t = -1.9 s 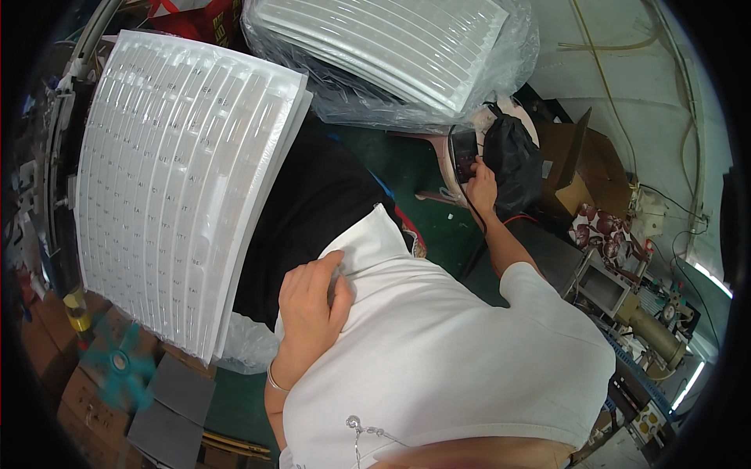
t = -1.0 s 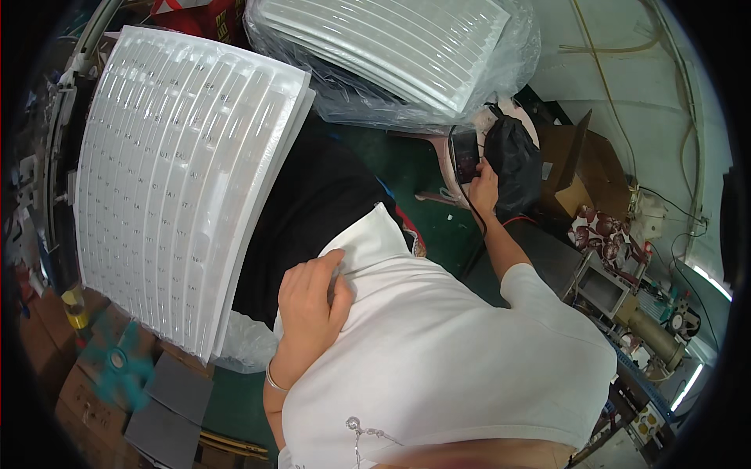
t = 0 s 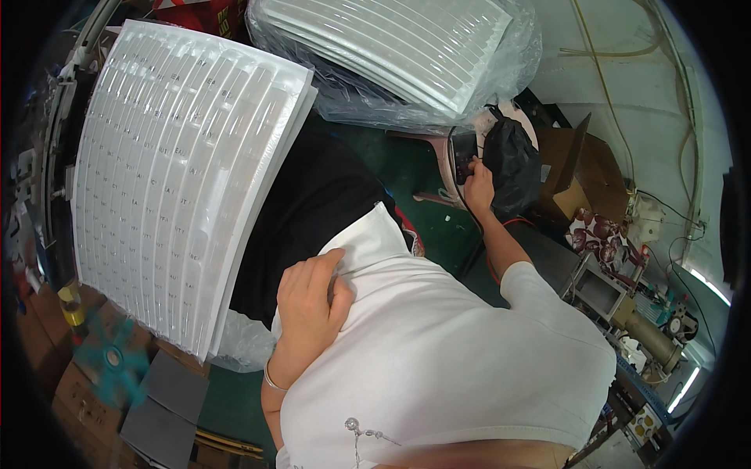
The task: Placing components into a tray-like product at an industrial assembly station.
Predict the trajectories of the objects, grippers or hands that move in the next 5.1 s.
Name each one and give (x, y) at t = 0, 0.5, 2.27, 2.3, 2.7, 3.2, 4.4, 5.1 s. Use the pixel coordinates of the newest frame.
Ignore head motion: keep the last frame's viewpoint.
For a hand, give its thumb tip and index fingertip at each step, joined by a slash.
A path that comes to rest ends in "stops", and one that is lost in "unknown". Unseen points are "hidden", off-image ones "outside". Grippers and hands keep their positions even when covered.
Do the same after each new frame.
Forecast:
right hand: (472, 178)/(471, 166) (471, 177)/(471, 162) (114, 111)/(103, 103) (102, 107)/(93, 99) unknown

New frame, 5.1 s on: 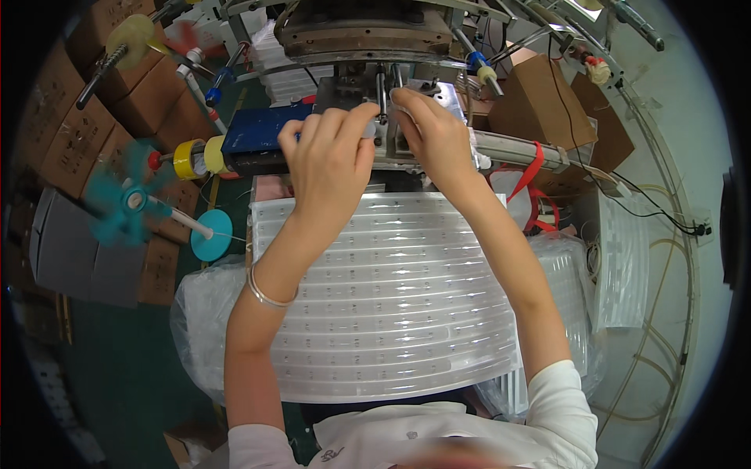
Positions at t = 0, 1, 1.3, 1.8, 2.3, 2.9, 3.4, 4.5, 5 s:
small clear plastic tube: hidden (492, 338) (501, 334) (481, 196) (389, 99) hidden hidden hidden hidden
small clear plastic tube: hidden hidden hidden hidden hidden (527, 209) (565, 274) (628, 268) hidden
left hand: (376, 136)/(375, 113) (447, 365)/(462, 353) (406, 300)/(418, 277) (337, 213)/(330, 174) (376, 161)/(378, 136) (460, 352)/(466, 336) (468, 347)/(490, 327) (401, 110)/(393, 101) (510, 374)/(518, 363)
right hand: (404, 116)/(405, 97) (502, 354)/(492, 346) (512, 350)/(508, 336) (489, 216)/(486, 198) (394, 106)/(397, 93) (532, 218)/(538, 193) (564, 284)/(568, 269) (624, 281)/(633, 251) unknown

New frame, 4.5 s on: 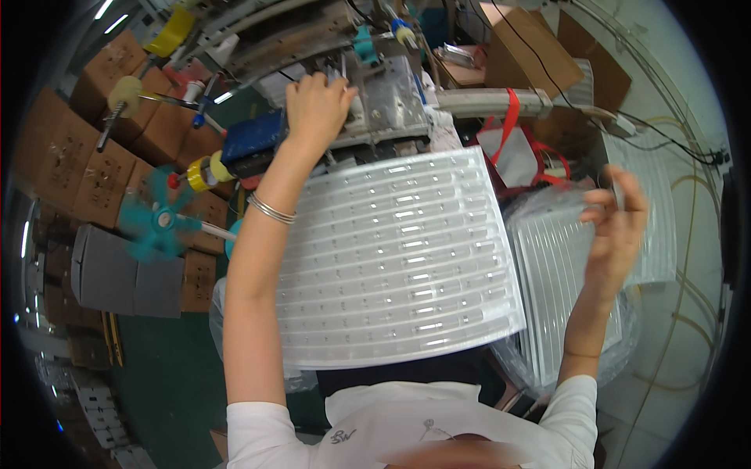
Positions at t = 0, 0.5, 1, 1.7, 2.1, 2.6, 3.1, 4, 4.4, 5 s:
small clear plastic tube: hidden hidden hidden hidden hidden (359, 178) (348, 77) hidden hidden hidden
small clear plastic tube: hidden hidden hidden hidden hidden hidden hidden (345, 367) (365, 298) (366, 139)
left hand: (349, 92)/(342, 86) (512, 337)/(519, 325) (464, 363)/(477, 334) (290, 356)/(281, 345) (293, 359)/(281, 349) (343, 363)/(335, 349) (326, 367)/(317, 354) (349, 365)/(335, 354) (295, 335)/(284, 318) (347, 97)/(331, 84)

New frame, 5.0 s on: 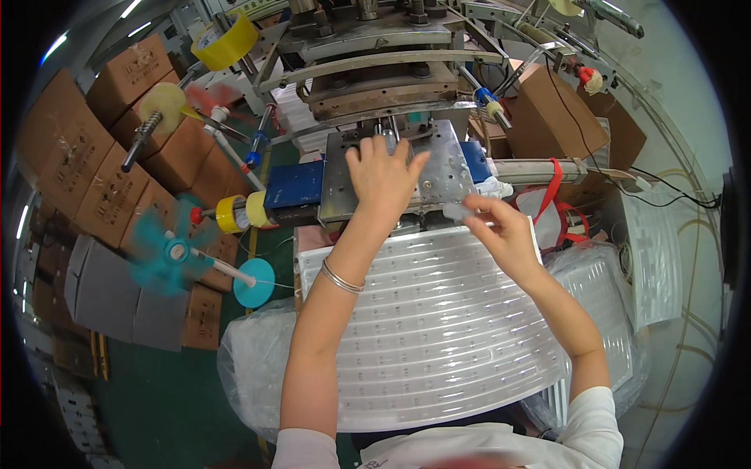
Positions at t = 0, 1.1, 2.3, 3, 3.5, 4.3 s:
small clear plastic tube: (455, 212) hidden (392, 145) (319, 252) (272, 327) hidden
small clear plastic tube: hidden hidden (464, 220) (436, 155) hidden hidden
left hand: (420, 160)/(402, 142) (372, 422)/(364, 405) (409, 172)/(397, 145) (355, 309)/(353, 290) (254, 319)/(267, 319) (361, 278)/(364, 267)
right hand: (465, 224)/(463, 205) (423, 396)/(404, 389) (472, 235)/(474, 221) (428, 163)/(434, 135) (435, 412)/(409, 400) (439, 379)/(428, 370)

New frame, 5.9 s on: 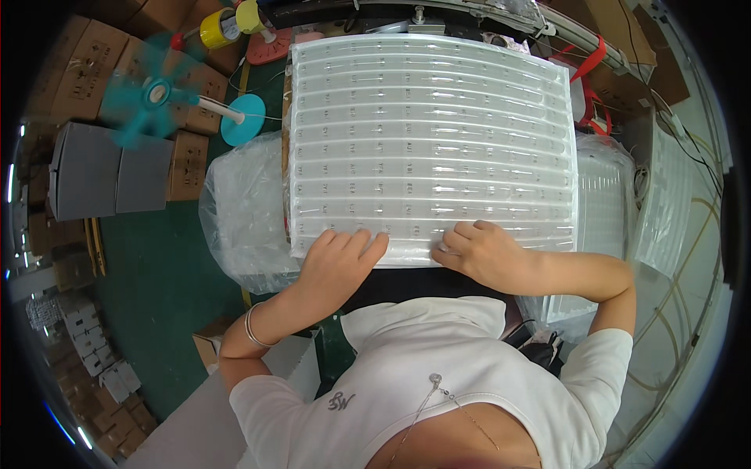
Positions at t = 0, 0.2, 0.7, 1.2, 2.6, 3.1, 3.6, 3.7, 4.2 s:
small clear plastic tube: hidden hidden (512, 140) outside hidden hidden hidden hidden hidden
small clear plastic tube: hidden hidden hidden hidden hidden (537, 56) outside outside hidden
left hand: (366, 261)/(379, 242) (404, 266)/(411, 257) (392, 155)/(402, 119) outside (428, 99)/(422, 89) (412, 18)/outside (460, 54)/(471, 34) (458, 144)/(477, 127) (415, 284)/(426, 275)
right hand: (457, 264)/(442, 255) (462, 265)/(452, 259) (521, 162)/(523, 146) (526, 8)/outside (485, 261)/(470, 252) (537, 74)/(539, 61) outside outside (524, 116)/(515, 88)

